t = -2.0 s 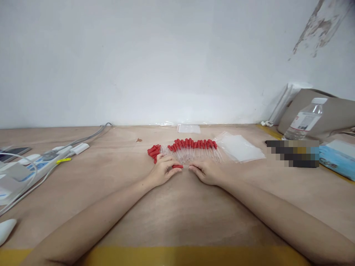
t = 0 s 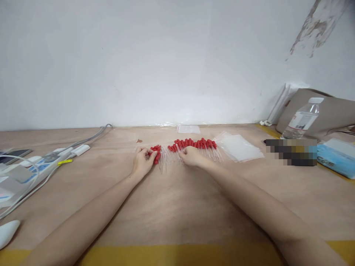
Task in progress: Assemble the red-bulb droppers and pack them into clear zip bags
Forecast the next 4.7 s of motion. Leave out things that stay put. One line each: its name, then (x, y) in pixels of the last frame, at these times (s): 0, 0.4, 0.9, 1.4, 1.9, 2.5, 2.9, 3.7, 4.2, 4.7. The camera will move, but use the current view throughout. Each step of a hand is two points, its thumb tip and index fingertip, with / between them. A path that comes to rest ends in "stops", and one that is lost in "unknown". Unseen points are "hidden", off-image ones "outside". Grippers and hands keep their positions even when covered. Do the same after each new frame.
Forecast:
red rubber bulb: (149, 152) (150, 154) (162, 158) (178, 163) (179, 166) (180, 170) (181, 170) (200, 141) hidden hidden
clear dropper tube: (179, 151) (199, 151) (198, 155) (188, 163) (188, 166) (189, 170) (188, 170) hidden hidden hidden
red rubber bulb: hidden hidden (138, 160) (120, 161) (120, 161) (120, 161) (120, 161) (120, 153) (149, 145) (167, 160)
clear dropper tube: hidden hidden hidden hidden hidden hidden hidden hidden (163, 166) (184, 157)
left hand: (156, 152)/(153, 154) (155, 153)/(155, 153) (164, 158)/(164, 158) (178, 163)/(182, 163) (181, 167)/(183, 167) (184, 173)/(186, 170) (185, 173)/(187, 171) (120, 154)/(122, 154) (151, 146)/(153, 140) (170, 161)/(170, 159)
right hand: (180, 154)/(183, 161) (203, 156)/(201, 151) (203, 160)/(197, 156) (193, 165)/(187, 163) (194, 168)/(188, 165) (192, 171)/(190, 172) (189, 172)/(188, 175) (197, 143)/(199, 142) (161, 166)/(169, 166) (187, 160)/(188, 163)

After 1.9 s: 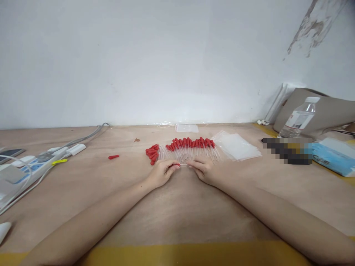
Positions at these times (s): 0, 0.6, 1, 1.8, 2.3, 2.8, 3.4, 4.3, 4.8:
red rubber bulb: (177, 165) (178, 169) (178, 169) (198, 140) hidden hidden hidden hidden hidden
red rubber bulb: (113, 157) (113, 157) (113, 157) (116, 153) (146, 144) (164, 159) (177, 162) (178, 166) (179, 165)
clear dropper tube: hidden hidden hidden hidden (161, 165) (182, 156) (188, 163) (186, 164) (186, 165)
left hand: (179, 166)/(181, 166) (182, 172)/(184, 169) (182, 173)/(185, 170) (117, 153)/(119, 153) (148, 146)/(150, 139) (168, 161)/(167, 158) (178, 165)/(180, 161) (180, 167)/(180, 167) (180, 167)/(184, 162)
right hand: (192, 167)/(186, 164) (190, 170)/(188, 171) (187, 171)/(186, 174) (195, 142)/(197, 141) (159, 165)/(166, 165) (185, 159)/(186, 162) (197, 166)/(191, 164) (194, 163)/(190, 164) (190, 166)/(185, 164)

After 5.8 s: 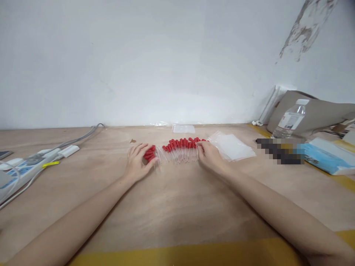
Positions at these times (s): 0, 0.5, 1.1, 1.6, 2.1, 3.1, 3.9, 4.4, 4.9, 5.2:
red rubber bulb: hidden hidden (147, 155) (167, 165) (172, 168) (177, 172) (177, 172) (174, 171) (191, 142) hidden
clear dropper tube: hidden hidden (156, 169) (185, 166) (185, 166) (185, 171) (185, 172) (183, 171) hidden hidden
left hand: (157, 158)/(153, 146) (152, 155)/(153, 152) (152, 156)/(148, 159) (166, 167)/(167, 163) (175, 169)/(175, 168) (180, 173)/(181, 174) (180, 175)/(181, 174) (177, 174)/(177, 162) (154, 162)/(149, 161) (153, 160)/(148, 160)
right hand: (200, 147)/(196, 146) (187, 145)/(190, 146) (157, 164)/(162, 165) (196, 169)/(198, 171) (191, 166)/(193, 168) (190, 170)/(184, 170) (186, 172)/(188, 175) (187, 170)/(185, 176) (189, 145)/(191, 147) (174, 153)/(176, 155)

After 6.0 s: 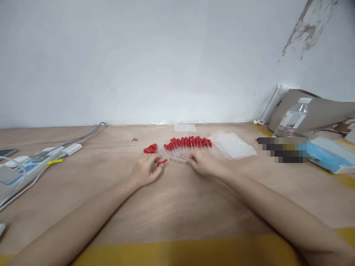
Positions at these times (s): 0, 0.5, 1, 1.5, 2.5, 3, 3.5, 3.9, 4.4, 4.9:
red rubber bulb: (163, 162) (175, 172) (176, 167) (177, 165) (177, 168) (175, 171) (176, 172) (200, 150) hidden hidden
clear dropper tube: (180, 160) (185, 172) (185, 167) (186, 165) (187, 167) (187, 169) (186, 171) hidden hidden hidden
left hand: (161, 165)/(162, 159) (176, 171)/(178, 172) (177, 168)/(178, 168) (178, 167)/(180, 167) (181, 170)/(181, 168) (182, 173)/(181, 172) (182, 175)/(182, 174) (160, 154)/(159, 148) (148, 150)/(148, 148) (152, 155)/(150, 153)
right hand: (187, 160)/(192, 164) (188, 173)/(190, 170) (189, 168)/(190, 169) (191, 166)/(188, 167) (190, 167)/(189, 170) (190, 167)/(192, 172) (187, 168)/(189, 178) (194, 151)/(197, 158) (179, 142)/(185, 147) (153, 163)/(158, 163)

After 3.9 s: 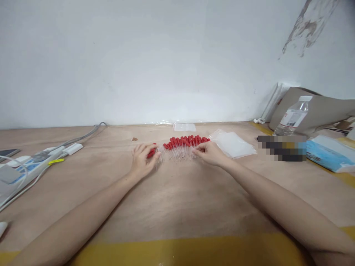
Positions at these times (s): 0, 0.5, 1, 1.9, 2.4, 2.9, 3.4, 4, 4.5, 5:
red rubber bulb: hidden hidden (146, 153) (148, 154) (171, 162) (173, 164) (173, 167) (175, 168) (175, 173) (178, 173)
clear dropper tube: hidden hidden hidden (178, 171) (183, 168) (183, 166) (183, 167) (185, 168) (185, 172) (184, 173)
left hand: (159, 154)/(158, 148) (148, 149)/(147, 148) (152, 154)/(149, 153) (152, 154)/(150, 155) (172, 164)/(175, 162) (176, 166)/(177, 163) (178, 168)/(178, 168) (180, 170)/(180, 169) (182, 175)/(181, 175) (181, 176)/(183, 174)
right hand: (193, 151)/(196, 157) (178, 141)/(184, 146) (152, 163)/(157, 163) (177, 175)/(182, 177) (189, 169)/(189, 170) (189, 167)/(184, 167) (189, 166)/(185, 167) (189, 168)/(186, 169) (186, 172)/(189, 177) (184, 171)/(189, 182)

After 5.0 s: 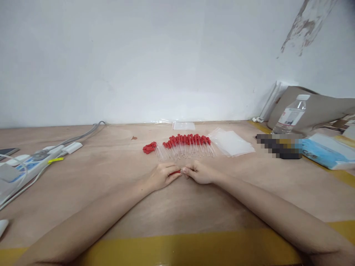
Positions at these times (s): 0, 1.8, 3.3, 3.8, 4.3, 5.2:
red rubber bulb: hidden (146, 148) (176, 165) (176, 168) (175, 169) (179, 168)
clear dropper tube: hidden (164, 151) (184, 166) (184, 168) (185, 168) (187, 168)
left hand: (180, 174)/(183, 172) (148, 149)/(148, 148) (176, 166)/(178, 167) (179, 171)/(179, 169) (180, 171)/(181, 170) (178, 168)/(179, 169)
right hand: (183, 169)/(189, 180) (165, 149)/(167, 151) (189, 165)/(187, 167) (189, 167)/(188, 169) stops

